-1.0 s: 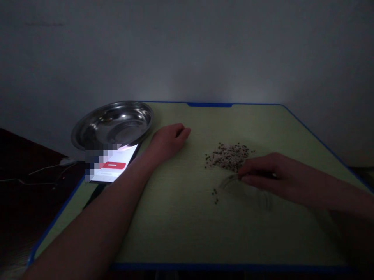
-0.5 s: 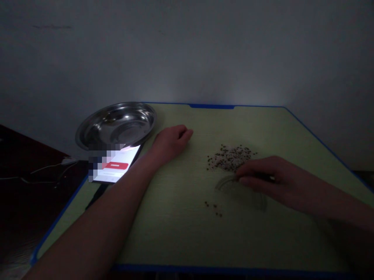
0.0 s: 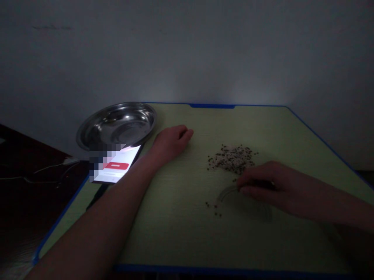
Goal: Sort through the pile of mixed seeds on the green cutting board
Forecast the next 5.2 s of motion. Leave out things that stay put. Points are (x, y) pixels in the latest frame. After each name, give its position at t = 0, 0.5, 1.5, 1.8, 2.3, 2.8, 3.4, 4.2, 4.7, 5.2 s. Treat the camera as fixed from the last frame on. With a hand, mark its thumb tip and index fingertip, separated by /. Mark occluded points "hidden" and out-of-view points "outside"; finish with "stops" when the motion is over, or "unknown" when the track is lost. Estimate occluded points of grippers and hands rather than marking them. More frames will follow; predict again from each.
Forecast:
clear plastic protractor: (245, 201) (248, 206) (242, 204) (239, 209) (241, 217) (239, 214) (236, 237) (228, 228) (249, 196) (235, 199)
right hand: (241, 193)/(238, 199) (240, 196)/(238, 200) (238, 194)/(236, 198) (231, 197)/(231, 203) (232, 205)/(234, 210) (230, 203)/(234, 209) (226, 227)/(232, 231) (222, 215)/(230, 224) (243, 183)/(250, 191) (230, 185)/(234, 191)

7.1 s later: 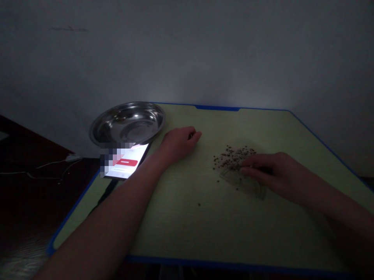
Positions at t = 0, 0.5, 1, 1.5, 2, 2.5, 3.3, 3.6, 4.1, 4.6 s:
clear plastic protractor: (244, 180) (238, 196) (249, 197) (263, 204) (252, 209) (256, 194) (257, 200) (260, 204) (261, 218) (251, 206)
right hand: (240, 170)/(239, 176) (235, 183)/(236, 189) (243, 187)/(247, 195) (252, 195)/(256, 201) (246, 200)/(250, 206) (251, 185)/(258, 192) (254, 194)/(261, 201) (255, 195)/(259, 201) (256, 208)/(260, 212) (246, 196)/(252, 202)

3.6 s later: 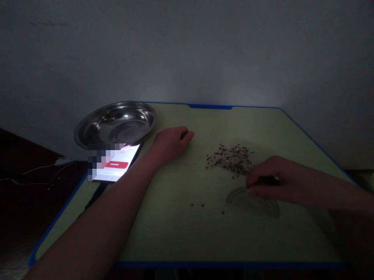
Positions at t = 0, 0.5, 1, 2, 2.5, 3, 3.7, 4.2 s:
clear plastic protractor: (252, 202) (253, 216) (243, 205) (239, 234) (227, 199) (201, 202) (218, 217) (234, 167)
right hand: (247, 193)/(252, 199) (248, 206)/(252, 210) (238, 195)/(245, 201) (233, 223)/(239, 225) (223, 189)/(231, 198) (195, 192)/(198, 196) (211, 209)/(218, 215) (234, 158)/(237, 166)

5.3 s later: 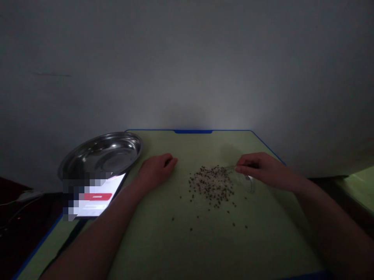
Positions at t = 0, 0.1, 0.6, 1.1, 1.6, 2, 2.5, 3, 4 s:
clear plastic protractor: (240, 178) (247, 183) (274, 228) (236, 252) (212, 274) (212, 208) (186, 205) (185, 211) (206, 276)
right hand: (235, 170)/(241, 178) (245, 173)/(251, 182) (265, 208)/(273, 220) (229, 233)/(238, 246) (204, 259)/(210, 266) (206, 199)/(215, 208) (179, 196)/(185, 201) (180, 200)/(184, 205) (197, 257)/(205, 263)

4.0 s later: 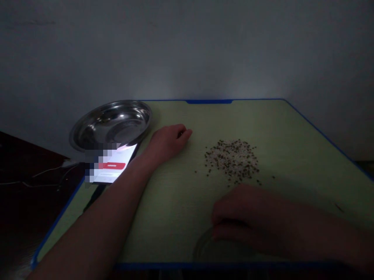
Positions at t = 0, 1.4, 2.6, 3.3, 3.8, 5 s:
clear plastic protractor: (224, 248) (282, 196) (283, 213) (264, 201) (254, 205) (251, 217)
right hand: (214, 230)/(221, 235) (275, 187)/(279, 185) (281, 204)/(288, 207) (255, 185)/(255, 191) (246, 191)/(253, 196) (236, 206)/(246, 212)

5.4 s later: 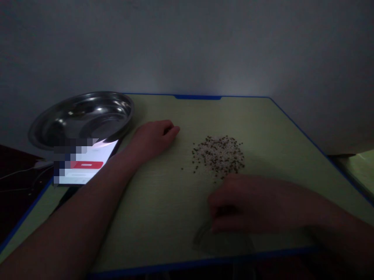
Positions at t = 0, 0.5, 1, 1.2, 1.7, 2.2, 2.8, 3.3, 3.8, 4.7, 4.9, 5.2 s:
clear plastic protractor: (224, 239) (229, 163) (215, 172) (205, 175) (224, 145) (214, 136) (182, 142) (220, 123) (197, 117) (187, 142) (192, 145) (185, 156)
pile of mixed seeds: (219, 156) (219, 156) (219, 156) (213, 149) (219, 148) (218, 147) (230, 141) (225, 144) (236, 144) stops
left hand: (178, 130)/(173, 137) (175, 133)/(172, 132) (174, 129)/(172, 135) (175, 129)/(172, 135) (174, 130)/(172, 135) (170, 124)/(169, 132) (162, 116)/(161, 125) (163, 117)/(163, 126) (163, 118)/(163, 127) (154, 111)/(159, 124) (156, 112)/(160, 125) (157, 113)/(161, 126)
right hand: (217, 231)/(225, 229) (226, 141)/(241, 156) (210, 151)/(217, 161) (201, 160)/(206, 167) (226, 131)/(228, 139) (215, 120)/(218, 130) (181, 128)/(185, 135) (221, 108)/(223, 117) (198, 111)/(199, 105) (179, 130)/(186, 135) (184, 132)/(190, 137) (177, 144)/(185, 148)

